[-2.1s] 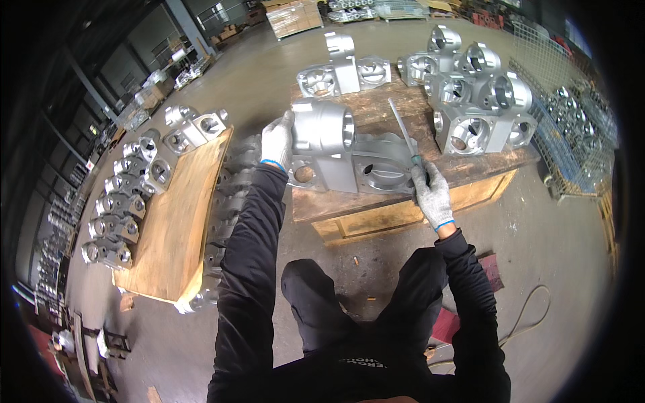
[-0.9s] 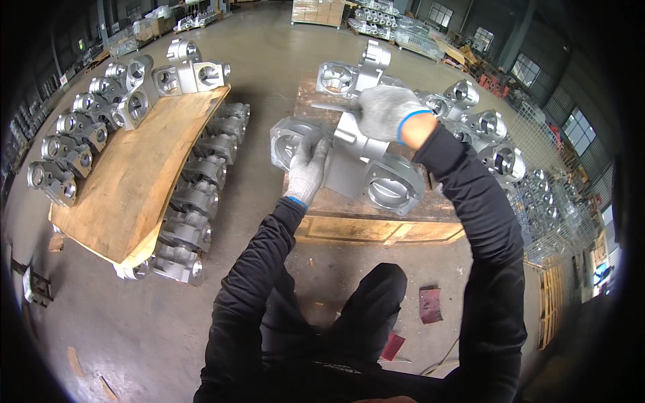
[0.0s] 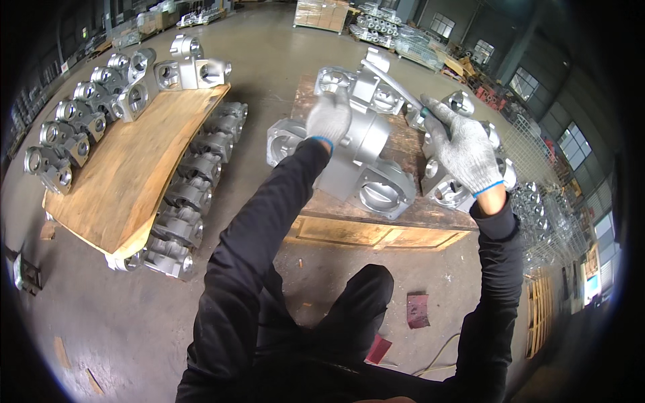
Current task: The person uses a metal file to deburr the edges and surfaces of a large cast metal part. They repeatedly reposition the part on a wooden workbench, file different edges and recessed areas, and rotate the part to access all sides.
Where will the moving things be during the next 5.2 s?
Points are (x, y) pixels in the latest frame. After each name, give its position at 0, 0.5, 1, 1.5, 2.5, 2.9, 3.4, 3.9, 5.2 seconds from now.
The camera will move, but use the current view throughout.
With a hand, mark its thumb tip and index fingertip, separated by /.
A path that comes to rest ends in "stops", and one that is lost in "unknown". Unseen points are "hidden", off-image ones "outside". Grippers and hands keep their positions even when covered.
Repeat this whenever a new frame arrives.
large silver cast metal housing: (348, 161) (339, 177) (321, 199) (320, 190) (314, 179) (328, 176) (347, 168) (345, 161) (349, 171)
metal file with green handle: (401, 91) (373, 152) (310, 196) (319, 205) (307, 169) (323, 158) (413, 150) (425, 174) (399, 209)
left hand: (338, 91)/(329, 103) (300, 185)/(296, 173) (276, 226)/(296, 229) (289, 212)/(303, 219) (301, 179)/(317, 175) (304, 165)/(319, 164) (322, 132)/(323, 144) (330, 100)/(322, 121) (317, 88)/(308, 95)
right hand: (430, 124)/(427, 102) (398, 172)/(389, 156) (350, 193)/(336, 189) (347, 208)/(330, 199) (358, 193)/(331, 171) (362, 186)/(344, 165) (425, 183)/(431, 164) (408, 195)/(409, 194) (397, 230)/(393, 225)

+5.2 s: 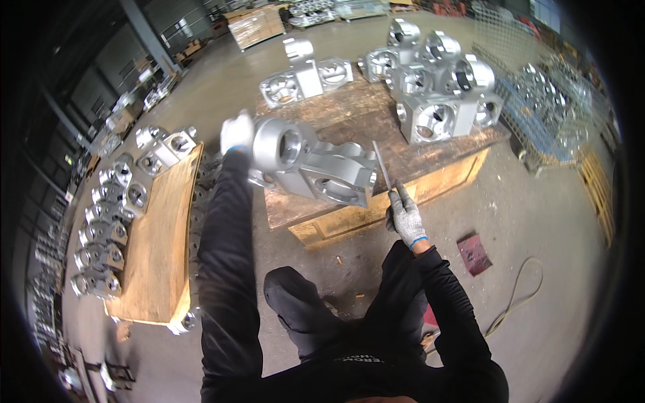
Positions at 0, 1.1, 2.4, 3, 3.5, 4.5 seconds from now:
large silver cast metal housing: (307, 166) (275, 216) (268, 230) (270, 235) stops
metal file with green handle: (384, 171) (361, 203) (354, 215) (374, 224) (380, 231) (382, 216)
left hand: (243, 114)/(244, 122) (211, 262)/(217, 252) (216, 274)/(223, 264) (221, 276)/(224, 268) (226, 273)/(224, 266) (215, 276)/(222, 267)
right hand: (391, 194)/(389, 188) (375, 238)/(373, 217) (372, 251)/(366, 239) (403, 251)/(393, 230) (405, 250)/(393, 234) (396, 246)/(392, 231)

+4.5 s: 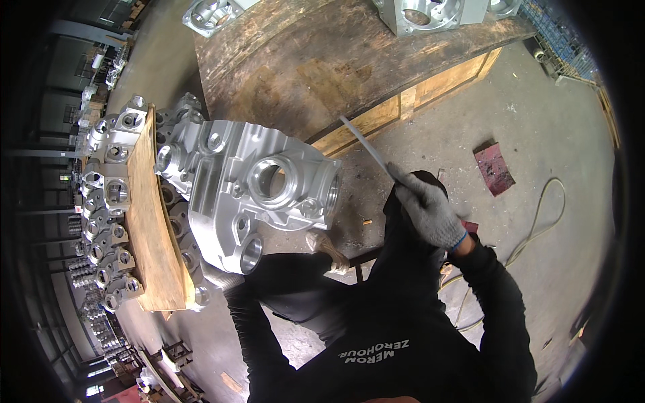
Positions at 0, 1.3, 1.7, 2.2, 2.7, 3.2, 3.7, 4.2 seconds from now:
large silver cast metal housing: (244, 186) (251, 168) (244, 168) (238, 175) (235, 176) (231, 185) (226, 190) (224, 191)
metal file with green handle: (371, 151) (193, 114) (158, 130) (159, 143) (156, 151) (149, 171) (149, 174) (151, 177)
left hand: (203, 254)/(207, 240) (215, 242)/(222, 233) (227, 237)/(238, 241) (230, 236)/(243, 248) (228, 235)/(242, 246) stops
right hand: (395, 195)/(388, 171) (252, 139)/(219, 106) (152, 125)/(157, 117) (152, 137)/(158, 128) (152, 151)/(158, 143) (153, 162)/(155, 156) (146, 166)/(151, 160) (150, 176)/(155, 170)

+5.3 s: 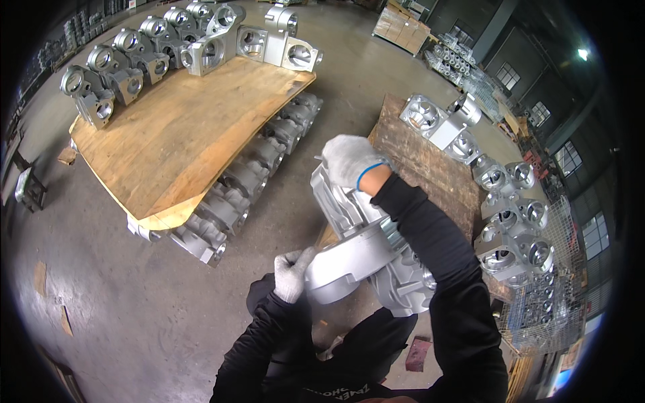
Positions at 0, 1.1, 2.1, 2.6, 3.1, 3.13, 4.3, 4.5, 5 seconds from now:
large silver cast metal housing: (365, 242) (374, 229) (366, 230) (370, 232) (372, 233) (372, 232) (369, 232) (366, 232) (363, 230)
metal file with green handle: (321, 158) (379, 124) (392, 155) (403, 170) (409, 183) (411, 184) (435, 226) (442, 236) (439, 247)
left hand: (312, 249)/(315, 265) (298, 245)/(300, 268) (287, 246)/(279, 258) (290, 244)/(288, 261) (290, 240)/(289, 258) (291, 240)/(289, 259) (285, 235)/(290, 247) (283, 237)/(288, 246) (280, 236)/(283, 236)
right hand: (329, 170)/(334, 164) (395, 136)/(390, 138) (400, 156)/(402, 158) (410, 175)/(409, 175) (419, 183)/(422, 182) (421, 182)/(424, 179) (441, 226)/(437, 225) (446, 234)/(441, 235) (443, 248)/(439, 246)

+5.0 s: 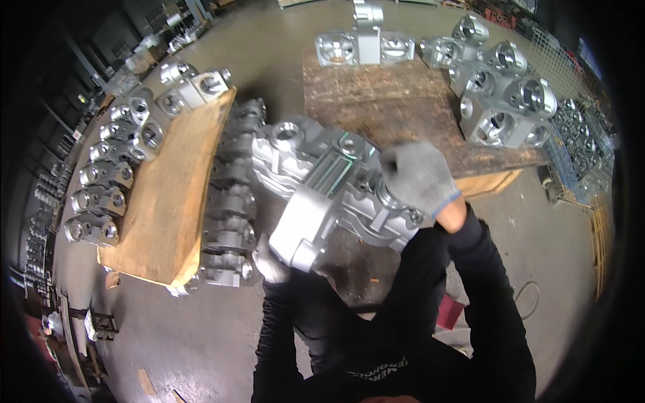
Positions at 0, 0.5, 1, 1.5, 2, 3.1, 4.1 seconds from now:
large silver cast metal housing: (331, 186) (329, 188) (326, 187) (322, 187) (315, 189) (344, 157) (371, 123)
metal file with green handle: (383, 164) (395, 158) (402, 158) (411, 180) (423, 189) (455, 177) (474, 120)
left hand: (262, 235)/(267, 233) (263, 234)/(272, 235) (258, 234)/(268, 230) (254, 234)/(265, 226) (249, 237)/(258, 227) (264, 154)/(258, 138) (271, 117)/(265, 122)
right hand: (386, 163)/(384, 162) (398, 163)/(397, 164) (405, 164)/(403, 164) (414, 184)/(411, 179) (422, 188)/(418, 187) (447, 200)/(443, 193) (448, 135)/(459, 136)

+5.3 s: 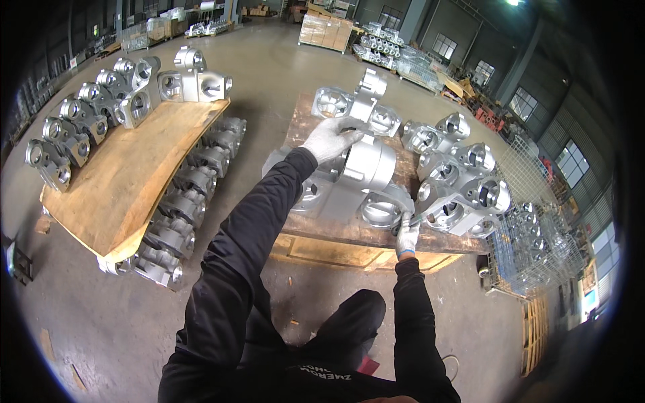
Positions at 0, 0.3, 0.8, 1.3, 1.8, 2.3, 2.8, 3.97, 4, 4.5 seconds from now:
large silver cast metal housing: (348, 186) (349, 182) (342, 186) (345, 192) (342, 219) (348, 186) (345, 183) (342, 220) stops
metal file with green handle: (431, 210) (429, 211) (429, 212) (431, 210) (444, 241) (434, 187) (428, 182) (457, 236) stops
left hand: (361, 136)/(364, 128) (356, 135)/(359, 130) (262, 172)/(254, 159) (262, 173)/(260, 173) (250, 195)/(254, 199) (264, 146)/(264, 168) (279, 141)/(266, 162) (235, 220)/(240, 212) (236, 221)/(240, 212) (240, 223)/(241, 215)
right hand: (406, 212)/(409, 212) (404, 213)/(408, 213) (407, 215)/(408, 215) (411, 218)/(410, 217) (425, 245)/(421, 249) (417, 198)/(421, 204) (415, 190)/(419, 194) (430, 249)/(434, 248) stops

